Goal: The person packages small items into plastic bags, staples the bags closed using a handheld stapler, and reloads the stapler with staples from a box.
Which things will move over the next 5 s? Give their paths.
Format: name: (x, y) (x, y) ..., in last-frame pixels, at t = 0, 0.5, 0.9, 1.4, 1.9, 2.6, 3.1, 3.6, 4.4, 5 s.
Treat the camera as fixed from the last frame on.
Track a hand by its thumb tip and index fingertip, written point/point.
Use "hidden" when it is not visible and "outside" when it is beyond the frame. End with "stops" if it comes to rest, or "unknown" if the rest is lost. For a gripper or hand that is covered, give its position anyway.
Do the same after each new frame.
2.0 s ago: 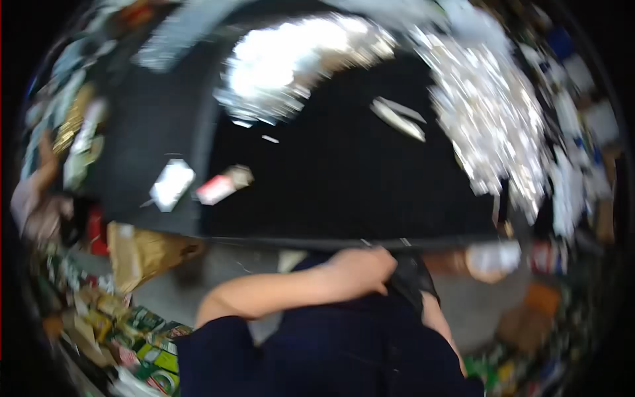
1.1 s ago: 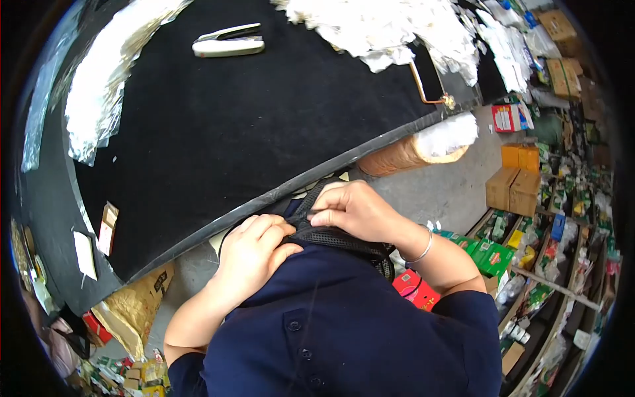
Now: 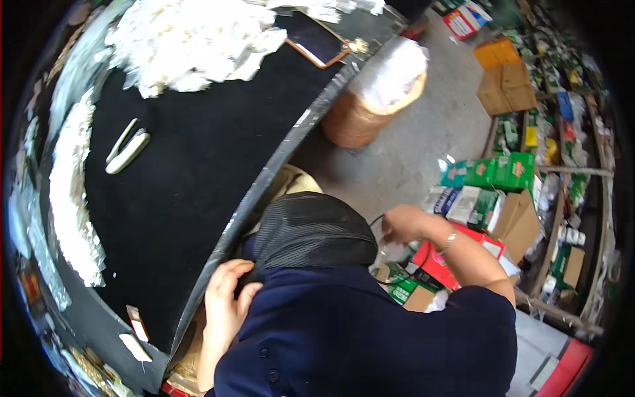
left hand: (252, 281)/(248, 269) (222, 343)/(223, 338) (245, 326)/(248, 319) (266, 329)/(272, 323) (266, 325)/(265, 319) (249, 331)/(246, 328) (263, 322)/(261, 320) (253, 323)/(254, 324) (211, 325)/(211, 329) (179, 310)/(193, 309)
right hand: (387, 244)/(392, 238) (270, 251)/(268, 228) (319, 241)/(321, 217) (358, 236)/(350, 225) (355, 225)/(346, 216) (349, 215)/(341, 209) (345, 214)/(337, 210) (333, 217)/(326, 214) (287, 228)/(289, 216) unknown

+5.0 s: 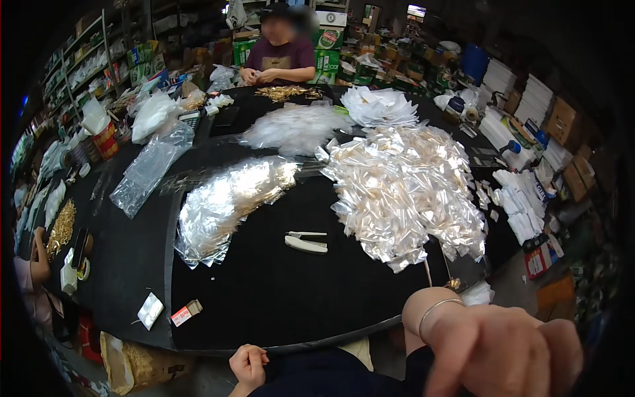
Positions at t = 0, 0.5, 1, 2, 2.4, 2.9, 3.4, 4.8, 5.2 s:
white handheld stapler: (307, 242) (307, 242) (307, 242) (307, 242) (307, 242) (306, 240) (273, 211) (293, 236) (294, 235)
left hand: (259, 346)/(266, 353) (262, 342)/(267, 348) (270, 336)/(270, 340) (280, 335)/(275, 337) (284, 335)/(278, 337) (248, 293)/(244, 290) (282, 273)/(277, 270) (259, 254)/(256, 252) (259, 252)/(255, 254)

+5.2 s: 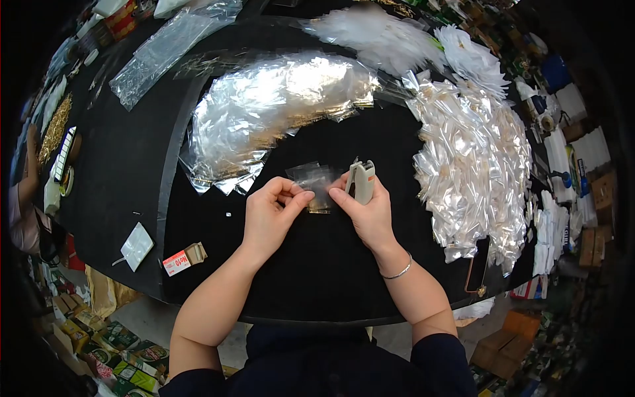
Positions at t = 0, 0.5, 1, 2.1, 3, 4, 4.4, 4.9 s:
white handheld stapler: (362, 182) (363, 179) (365, 179) (352, 182) (357, 192) (290, 102) (307, 106) (350, 166)
small clear bags of brass parts: (314, 188) (315, 188) (315, 187) (314, 184) (345, 209) (405, 173) stops
left hand: (309, 195)/(302, 196) (309, 196)/(303, 196) (310, 196)/(303, 189) (309, 192)/(302, 185) (328, 221)/(326, 214) (312, 200)/(310, 196) (311, 198)/(310, 195) (299, 185)/(294, 167)
right hand: (333, 191)/(342, 181) (336, 189)/(342, 178) (336, 189)/(342, 179) (329, 189)/(338, 179) (339, 185)/(355, 183) (275, 118)/(291, 111) (290, 118)/(302, 112) (331, 178)/(337, 168)

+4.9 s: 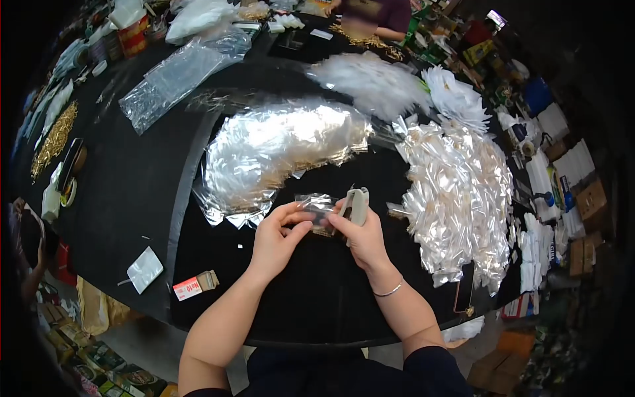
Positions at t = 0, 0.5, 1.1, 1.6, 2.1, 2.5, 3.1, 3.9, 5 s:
white handheld stapler: (357, 206) (356, 211) (358, 211) (340, 210) (330, 159) (315, 154) (355, 174) (362, 199) (344, 212)
small clear bags of brass parts: (316, 213) (314, 217) (314, 216) (306, 221) (299, 217) (299, 217) (299, 216) (303, 219) (305, 221)
single small clear bag of brass parts: hidden hidden hidden hidden hidden hidden (329, 180) (332, 202) hidden
left hand: (308, 221)/(302, 206) (308, 221)/(303, 217) (303, 218)/(302, 217) (301, 225)/(301, 218) (293, 220)/(284, 205) (294, 221)/(288, 210) (296, 221)/(288, 209) (297, 223)/(289, 209) (295, 226)/(288, 221)
right hand: (336, 216)/(340, 208) (332, 218)/(338, 211) (333, 216)/(342, 206) (319, 215)/(326, 207) (307, 167)/(314, 163) (292, 163)/(302, 159) (332, 179)/(341, 174) (341, 205)/(347, 199) (319, 222)/(328, 216)

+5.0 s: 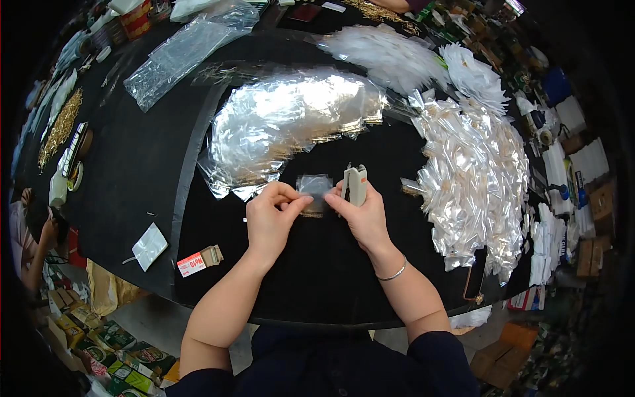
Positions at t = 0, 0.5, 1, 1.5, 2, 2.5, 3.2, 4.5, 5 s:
white handheld stapler: (355, 186) (354, 187) (403, 175) (353, 119) (365, 194) (371, 193) (385, 189) (390, 192) (362, 200)
small clear bags of brass parts: (315, 195) (317, 205) (356, 197) (394, 189) stops
left hand: (303, 199)/(296, 194) (310, 205)/(307, 202) (331, 219)/(328, 212) (326, 213)/(323, 205) (318, 206)/(315, 190) (309, 196)/(310, 193) (309, 196)/(307, 186) (319, 212)/(323, 206) (320, 203)/(318, 200)
right hand: (329, 196)/(338, 190) (329, 195)/(339, 186) (379, 169)/(395, 171) (332, 126)/(345, 123) (341, 205)/(348, 195) (346, 200)/(355, 191) (363, 187)/(367, 183) (367, 187)/(371, 183) (339, 205)/(347, 199)

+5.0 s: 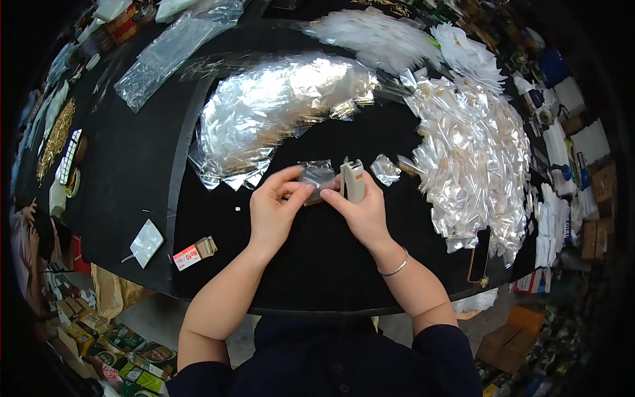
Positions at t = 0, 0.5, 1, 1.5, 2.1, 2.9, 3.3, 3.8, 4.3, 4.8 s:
white handheld stapler: (353, 181) (358, 176) (346, 197) (372, 163) (361, 87) (355, 94) (363, 98) (359, 171) stops
small clear bags of brass parts: (317, 182) (318, 182) (326, 210) hidden hidden hidden hidden hidden hidden hidden
small clear bags of brass parts: hidden hidden hidden hidden hidden (338, 118) (340, 122) (324, 187) (321, 185) (315, 181)
left hand: (310, 187)/(309, 184) (313, 191)/(309, 186) (326, 213)/(323, 209) (306, 186)/(306, 179) (313, 190)/(311, 179) (316, 191)/(314, 184) (315, 192)/(314, 183) (312, 184)/(313, 174) (309, 181)/(306, 175) (307, 176)/(298, 163)
right hand: (329, 187)/(338, 181) (330, 184)/(339, 177) (322, 198)/(333, 189) (351, 163)/(353, 156) (339, 102)/(356, 92) (340, 106)/(356, 94) (345, 112)/(357, 101) (336, 186)/(345, 172) stops

